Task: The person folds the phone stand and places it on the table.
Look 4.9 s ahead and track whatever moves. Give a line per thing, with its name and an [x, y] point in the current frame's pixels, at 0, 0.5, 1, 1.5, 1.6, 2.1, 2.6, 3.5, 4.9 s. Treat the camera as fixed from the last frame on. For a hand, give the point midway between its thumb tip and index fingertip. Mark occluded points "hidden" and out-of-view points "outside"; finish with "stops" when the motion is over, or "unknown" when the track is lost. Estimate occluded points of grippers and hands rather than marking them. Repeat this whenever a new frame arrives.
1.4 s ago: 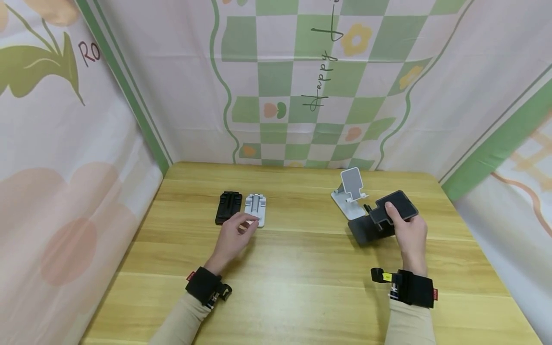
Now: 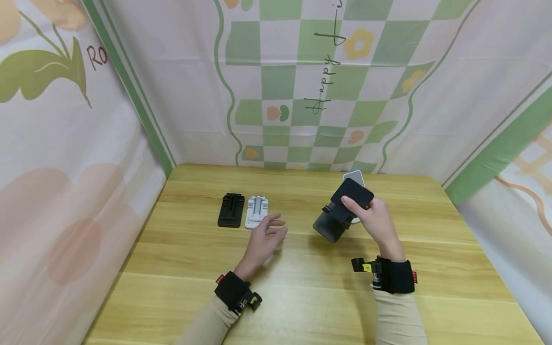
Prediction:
black folding phone stand: [342, 209] [324, 215] [310, 224] [308, 227] [307, 227] [305, 224] [305, 225] [304, 226] [304, 231]
left hand: [293, 223] [302, 225] [308, 229] [308, 231] [308, 232] [306, 230] [304, 230] [304, 231] [305, 235]
right hand: [355, 198] [336, 205] [319, 215] [314, 218] [314, 217] [310, 216] [309, 218] stops

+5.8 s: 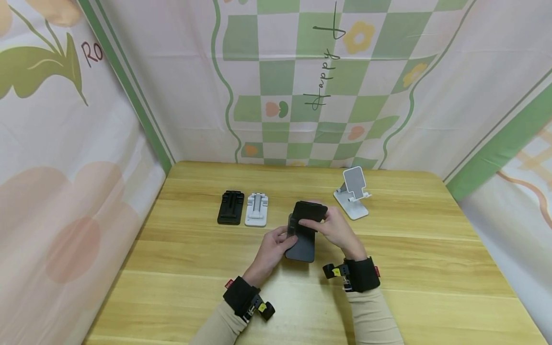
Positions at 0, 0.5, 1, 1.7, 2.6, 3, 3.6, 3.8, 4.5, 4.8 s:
right hand: [310, 215] [309, 215] [309, 214] [311, 211] [315, 215] [317, 218] [316, 219] [315, 220] [313, 225] [310, 227]

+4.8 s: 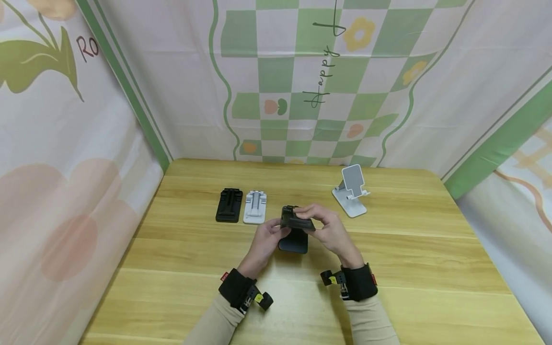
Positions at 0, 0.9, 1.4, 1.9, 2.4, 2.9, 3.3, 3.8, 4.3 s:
black folding phone stand: [295, 228] [294, 228] [293, 227] [292, 223] stops
left hand: [299, 225] [295, 226] [294, 225] [293, 219] [291, 216] [291, 213] [290, 214] [287, 211] [293, 213]
right hand: [309, 225] [304, 229] [303, 231] [303, 225] [322, 197] [313, 207] stops

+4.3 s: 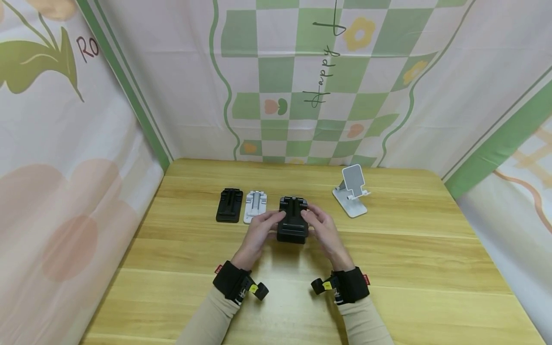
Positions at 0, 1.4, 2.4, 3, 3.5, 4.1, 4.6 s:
black folding phone stand: [292, 219] [291, 221] [289, 221] [289, 216] [288, 213] [283, 211] [282, 211]
left hand: [293, 213] [292, 215] [290, 217] [281, 215] [273, 215] [275, 218] [278, 221]
right hand: [313, 209] [309, 210] [308, 210] [309, 205] [309, 203] [303, 201] [300, 201]

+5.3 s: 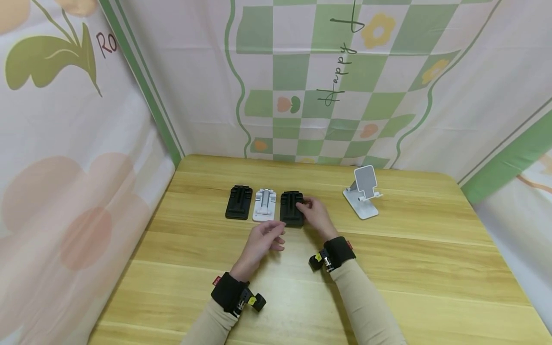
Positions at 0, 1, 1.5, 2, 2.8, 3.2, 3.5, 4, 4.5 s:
right hand: [309, 201] [310, 205] [310, 205] [321, 193] [368, 159] [382, 162] [379, 166] [372, 174] [372, 178]

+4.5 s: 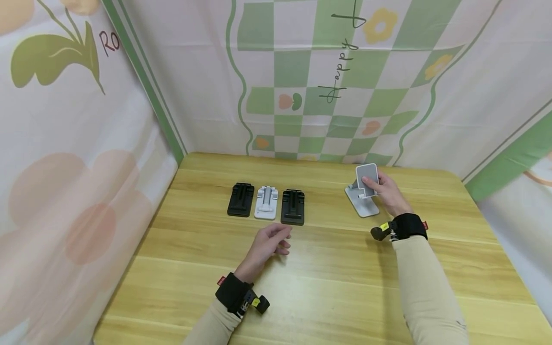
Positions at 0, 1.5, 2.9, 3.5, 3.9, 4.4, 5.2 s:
white folding phone stand: [364, 190] [344, 185] [306, 206] [301, 209] stops
left hand: [299, 230] [303, 229] [308, 220] [307, 221] [307, 222] [304, 221] [302, 222]
right hand: [374, 175] [355, 166] [314, 186] [308, 190] [309, 191] [308, 195] [306, 199]

